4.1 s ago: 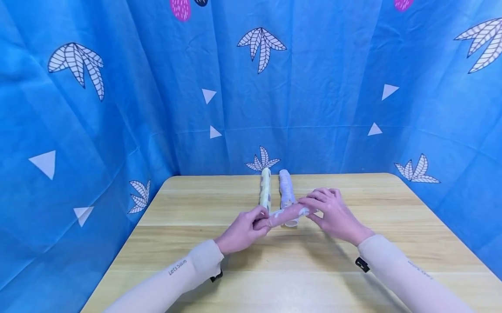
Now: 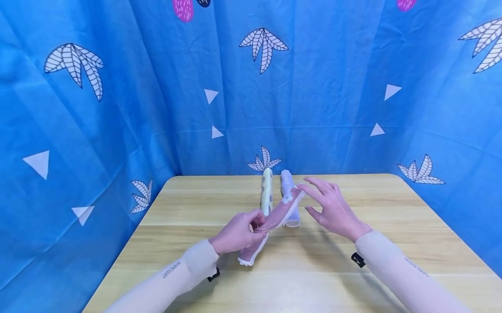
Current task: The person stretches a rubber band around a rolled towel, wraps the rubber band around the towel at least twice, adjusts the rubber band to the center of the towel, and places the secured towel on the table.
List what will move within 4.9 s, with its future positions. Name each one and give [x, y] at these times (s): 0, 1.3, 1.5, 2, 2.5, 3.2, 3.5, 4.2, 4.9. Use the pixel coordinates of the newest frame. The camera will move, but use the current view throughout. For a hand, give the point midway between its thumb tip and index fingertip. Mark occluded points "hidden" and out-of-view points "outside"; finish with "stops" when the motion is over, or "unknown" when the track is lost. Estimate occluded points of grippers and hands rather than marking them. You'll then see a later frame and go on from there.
pink rolled towel: [269, 223] [239, 198] [238, 195] [239, 195] [246, 181] stops
pale yellow rolled towel: [267, 194] [267, 194] [267, 194] [267, 194] [267, 194] [271, 198] [270, 199] [269, 201] [263, 216]
left hand: [262, 232] [236, 200] [236, 198] [241, 187] [259, 189] [265, 189] [266, 187] [269, 185] [273, 206]
right hand: [299, 199] [307, 210] [306, 211] [307, 215] [310, 219] [318, 221] [321, 221] [328, 219] [326, 215]

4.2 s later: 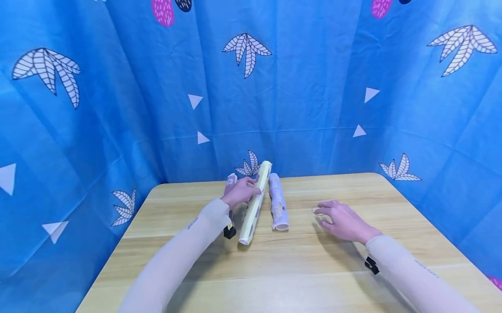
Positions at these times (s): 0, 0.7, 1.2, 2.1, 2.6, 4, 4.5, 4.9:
pale yellow rolled towel: [255, 203] [252, 219] [257, 223] [261, 226] [261, 228] [268, 225] [270, 222] [258, 230]
thin rubber band: [316, 210] [315, 211] [312, 211] [311, 222] [306, 215] [281, 216] [277, 219] [273, 216]
left hand: [256, 187] [260, 208] [260, 219] [261, 227] [260, 228] [271, 224] [266, 223] [261, 215]
right hand: [314, 218] [313, 215] [317, 212] [314, 225] [298, 213] [275, 217] [276, 223] [280, 219]

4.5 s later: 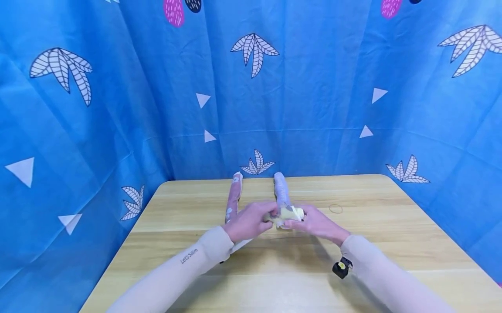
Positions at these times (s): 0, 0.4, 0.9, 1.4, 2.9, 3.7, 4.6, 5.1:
pale yellow rolled towel: [275, 221] [263, 228] [260, 232] [259, 242] [281, 224] [277, 227] [282, 222] [282, 220]
thin rubber band: [282, 218] [278, 215] [292, 206] [278, 218] [284, 217] [277, 226] [280, 222] [279, 220]
right hand: [281, 221] [285, 218] [294, 196] [272, 213] [283, 215] stops

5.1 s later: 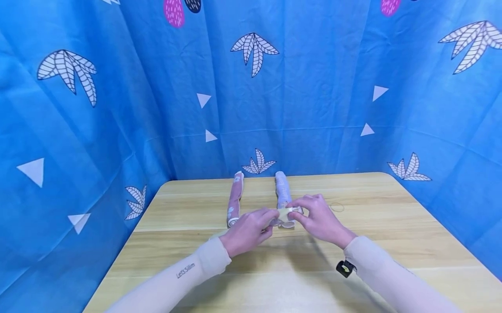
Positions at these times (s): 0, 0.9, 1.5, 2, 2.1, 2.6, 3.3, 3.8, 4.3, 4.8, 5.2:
pale yellow rolled towel: [281, 217] [275, 223] [268, 224] [274, 222] [274, 222] [271, 223] [269, 225] [273, 222] [277, 223] [268, 221] [270, 223]
left hand: [274, 225] [268, 230] [272, 225] [271, 229] [270, 230] [267, 233] [270, 224] [272, 222] [267, 230] [266, 225] [273, 225]

